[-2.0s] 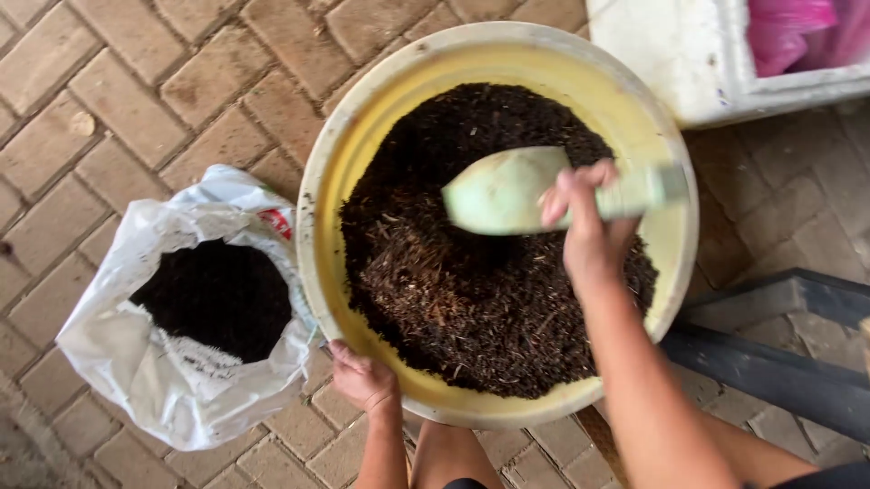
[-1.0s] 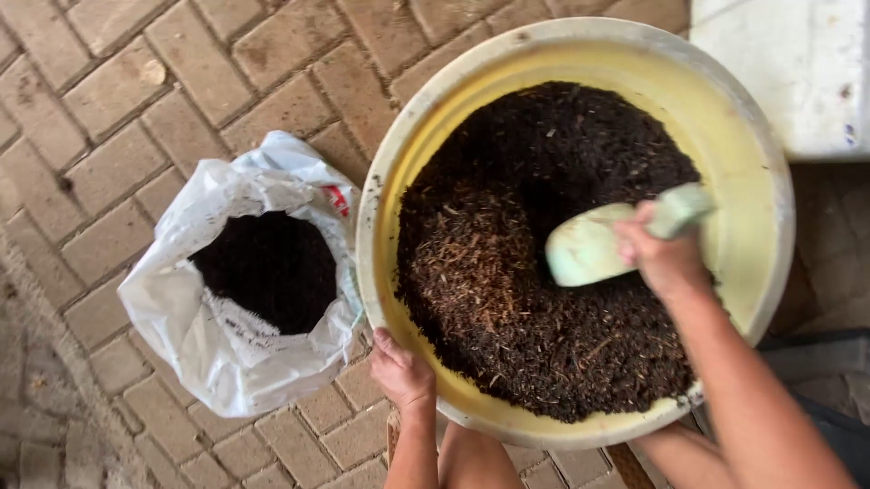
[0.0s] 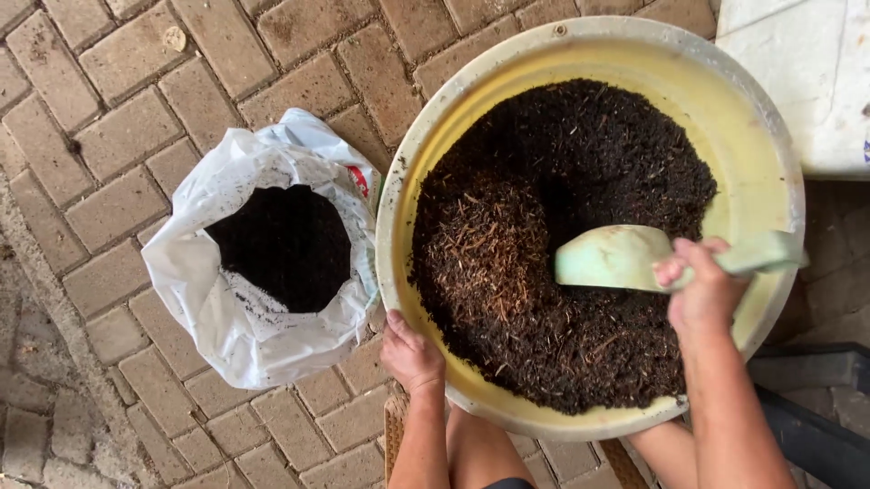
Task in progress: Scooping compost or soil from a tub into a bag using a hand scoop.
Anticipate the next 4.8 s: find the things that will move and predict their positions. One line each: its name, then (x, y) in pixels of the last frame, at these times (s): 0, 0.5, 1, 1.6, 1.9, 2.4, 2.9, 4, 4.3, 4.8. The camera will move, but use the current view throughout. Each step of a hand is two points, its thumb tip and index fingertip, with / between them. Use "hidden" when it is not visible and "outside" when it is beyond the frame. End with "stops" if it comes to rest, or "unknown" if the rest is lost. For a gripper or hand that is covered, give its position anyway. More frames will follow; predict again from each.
pale green plastic scoop: (633, 258) (579, 222) (625, 154) (645, 179) (624, 244) (632, 252) (669, 262) (614, 173) (621, 238) (638, 276)
right hand: (674, 237)/(691, 249) (664, 197)/(668, 214) (729, 178)/(714, 210) (699, 157)/(712, 171) (657, 223)/(671, 237) (662, 221)/(671, 235) (717, 219)/(733, 236) (628, 141)/(634, 145) (655, 214)/(673, 223) (733, 265)/(740, 276)

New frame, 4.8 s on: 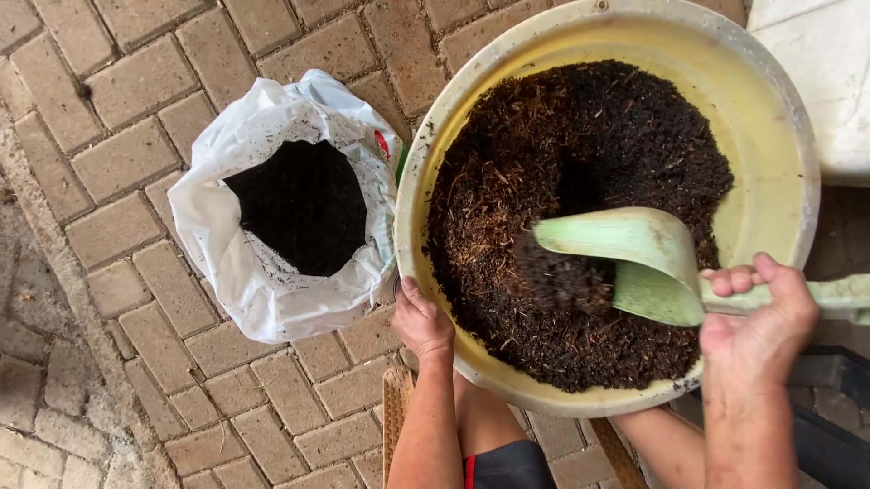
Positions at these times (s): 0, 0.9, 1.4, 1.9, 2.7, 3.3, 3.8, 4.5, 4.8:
pale green plastic scoop: (655, 265) (643, 132) (352, 212) (313, 238) (332, 204) (332, 191) (346, 221) (327, 238) (388, 254)
white plastic bag of dark soil: (287, 208) (287, 208) (287, 208) (317, 207) (327, 200) (339, 204) (339, 208) (333, 209) (287, 209)
left hand: (405, 278)/(421, 285) (406, 277)/(423, 285) (421, 288)/(438, 293) (370, 285)/(354, 281) (400, 293)/(393, 286) (336, 331)/(332, 325) (332, 335)/(330, 328) (353, 302)/(354, 295) (358, 331)/(330, 311)
right hand: (754, 258)/(760, 270) (726, 138)/(733, 155) (392, 174)/(396, 194) (298, 211)/(313, 228) (395, 224)/(395, 207) (400, 224)/(375, 206) (387, 301)/(381, 273) (383, 296)/(376, 267) (480, 334)/(452, 307)

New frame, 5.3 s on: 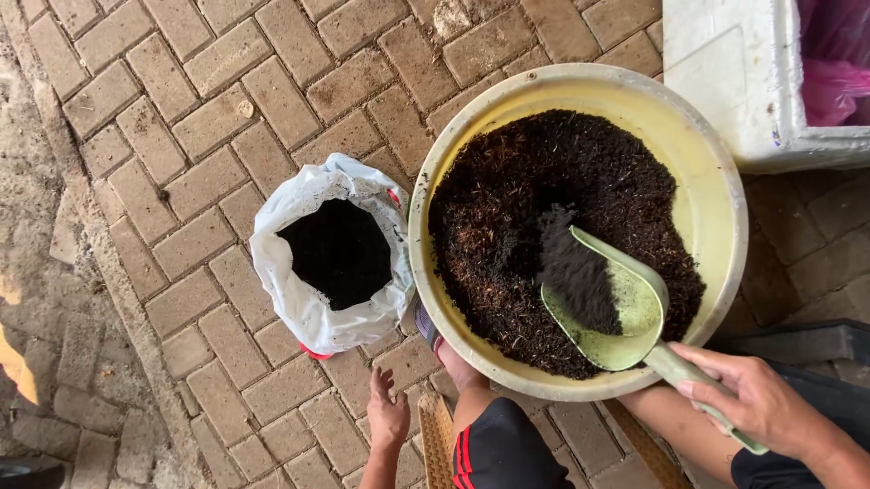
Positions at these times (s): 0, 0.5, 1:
pale green plastic scoop: (617, 307) (540, 271) (641, 290)
left hand: (397, 390)/(371, 362) (400, 395)/(379, 367) (366, 333)/(327, 330)
right hand: (674, 378)/(670, 340) (600, 347)/(593, 308) (711, 379)/(702, 332)

